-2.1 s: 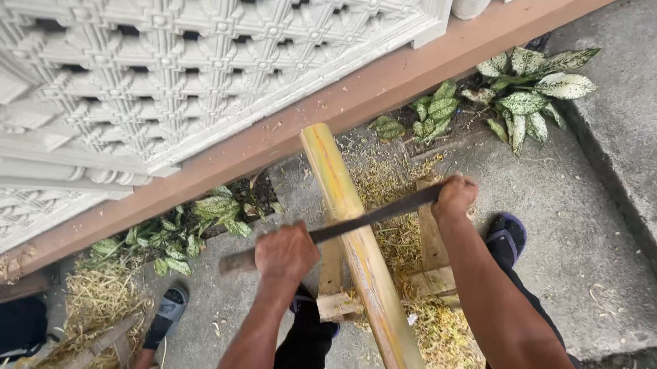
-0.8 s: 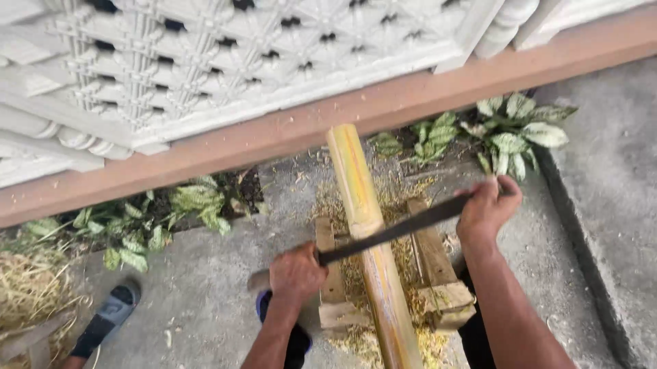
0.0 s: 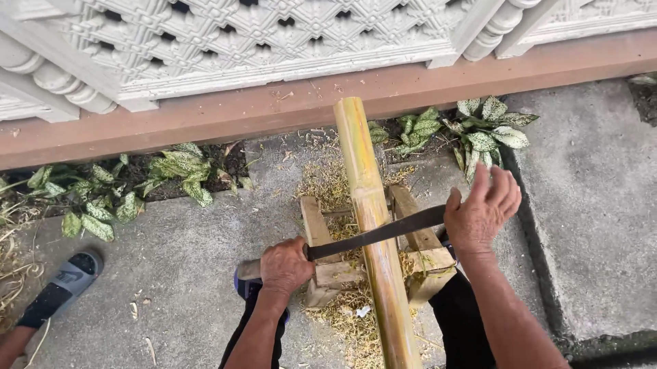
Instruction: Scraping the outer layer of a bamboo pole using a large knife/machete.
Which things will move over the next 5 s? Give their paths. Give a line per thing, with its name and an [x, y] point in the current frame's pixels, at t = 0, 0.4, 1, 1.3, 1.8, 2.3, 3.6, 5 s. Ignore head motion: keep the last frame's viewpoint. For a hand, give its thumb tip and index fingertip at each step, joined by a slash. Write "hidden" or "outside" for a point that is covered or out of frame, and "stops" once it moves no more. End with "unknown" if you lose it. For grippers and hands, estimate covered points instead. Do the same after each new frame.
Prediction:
machete with wooden handle: [354, 243] [349, 257] [351, 248] [349, 224] [348, 249] [348, 246] [349, 217] [342, 236]
left hand: [311, 255]/[303, 248] [314, 260]/[303, 257] [310, 245]/[304, 242] [307, 233]/[302, 225] [322, 251]/[305, 250] [312, 243]/[303, 235] [308, 240]/[304, 233] [306, 242]/[300, 236]
right hand: [453, 180]/[487, 167] [430, 219]/[448, 227] [432, 202]/[449, 216] [430, 180]/[451, 202] [432, 208]/[450, 223] [431, 178]/[447, 195] [433, 182]/[449, 198] [426, 200]/[441, 217]

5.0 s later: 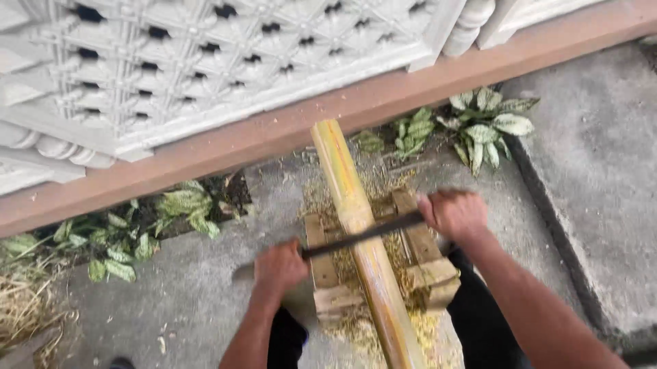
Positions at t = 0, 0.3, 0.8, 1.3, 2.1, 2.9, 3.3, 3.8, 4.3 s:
machete with wooden handle: [337, 245] [343, 246] [326, 221] [316, 223] [314, 231] [317, 248] [336, 319] [312, 225] [331, 269]
left hand: [302, 254]/[297, 248] [307, 252]/[302, 255] [306, 250]/[297, 229] [310, 233]/[296, 241] [311, 234]/[294, 246] [309, 255]/[295, 264] [328, 327]/[313, 339] [312, 228]/[299, 238] [331, 276]/[317, 287]
right hand: [416, 197]/[437, 211] [428, 181]/[438, 196] [407, 161]/[418, 153] [387, 187]/[393, 172] [386, 200]/[393, 187] [390, 222]/[392, 199] [414, 301]/[415, 273] [381, 188]/[381, 161] [398, 228]/[398, 199]

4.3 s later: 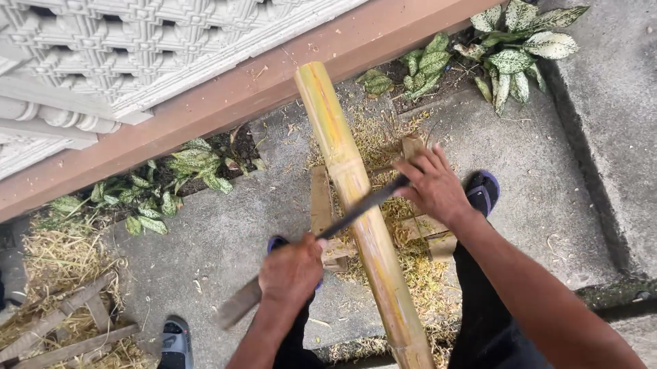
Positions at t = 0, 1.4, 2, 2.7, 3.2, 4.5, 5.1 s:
machete with wooden handle: [322, 238] [305, 211] [325, 277] [331, 270] [311, 214] [315, 265] [326, 305]
left hand: [320, 245]/[308, 255] [302, 218]/[295, 228] [318, 285]/[314, 281] [333, 274]/[317, 282] [315, 219]/[302, 228] [320, 279]/[309, 281] [331, 313]/[316, 317]
right hand: [393, 196]/[394, 165] [368, 171]/[365, 137] [400, 237]/[403, 212] [406, 234]/[414, 209] [383, 175]/[391, 147] [387, 217]/[392, 184] [402, 261]/[407, 227]

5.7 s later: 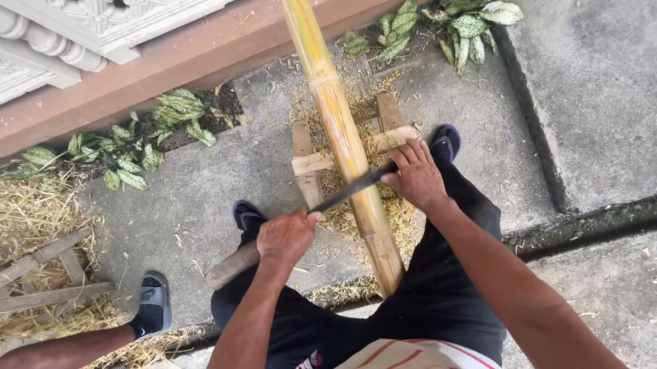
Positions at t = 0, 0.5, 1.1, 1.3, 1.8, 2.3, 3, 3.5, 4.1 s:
machete with wooden handle: [311, 212] [316, 226] [329, 249] [319, 217] [306, 205] [300, 232] [303, 235] [313, 267] [291, 171]
left hand: [316, 211]/[301, 220] [325, 226]/[310, 236] [332, 244]/[316, 252] [327, 217]/[310, 228] [311, 210]/[298, 222] [303, 226]/[290, 234] [307, 238]/[293, 246] [319, 266]/[303, 274] [291, 172]/[278, 185]
right hand: [384, 183]/[392, 153] [388, 197]/[396, 167] [402, 212]/[410, 187] [390, 188]/[398, 162] [376, 170]/[381, 141] [372, 201]/[377, 169] [382, 195]/[382, 170] [397, 234]/[400, 209] [361, 126]/[360, 99]

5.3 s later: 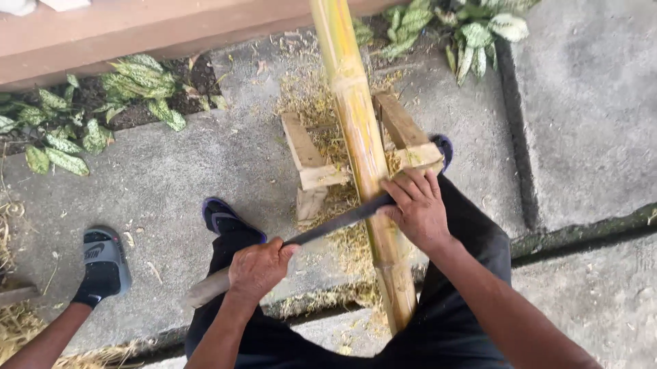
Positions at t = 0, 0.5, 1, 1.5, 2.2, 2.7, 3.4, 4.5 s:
machete with wooden handle: [295, 242] [294, 240] [298, 248] [299, 241] [295, 252] [298, 218] [299, 259] [307, 219]
left hand: [296, 242]/[278, 253] [295, 244]/[279, 250] [302, 255]/[284, 263] [299, 248]/[282, 255] [301, 263]/[285, 267] [298, 229]/[282, 237] [300, 258]/[282, 265] [307, 223]/[288, 229]
right hand: [379, 208]/[383, 177] [383, 205]/[384, 179] [386, 212]/[390, 188] [381, 208]/[386, 187] [386, 220]/[388, 202] [383, 182]/[379, 164] [394, 224]/[390, 205] [387, 172]/[384, 152]

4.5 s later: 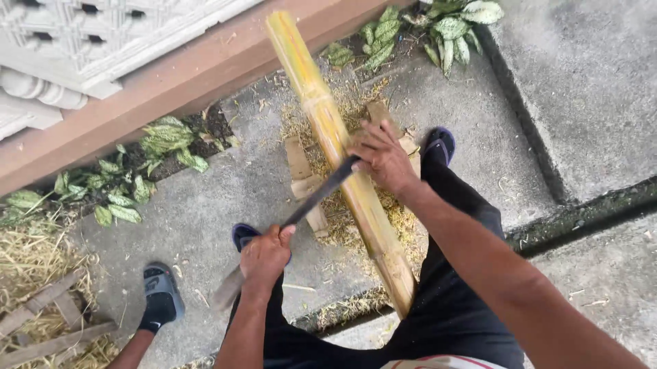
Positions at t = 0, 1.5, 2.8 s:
machete with wooden handle: [289, 223] [292, 259] [300, 284]
left hand: [291, 227]/[278, 236] [295, 262]/[278, 272] [301, 290]/[285, 296]
right hand: [356, 169]/[349, 152] [362, 209]/[362, 195] [412, 146]/[412, 133]

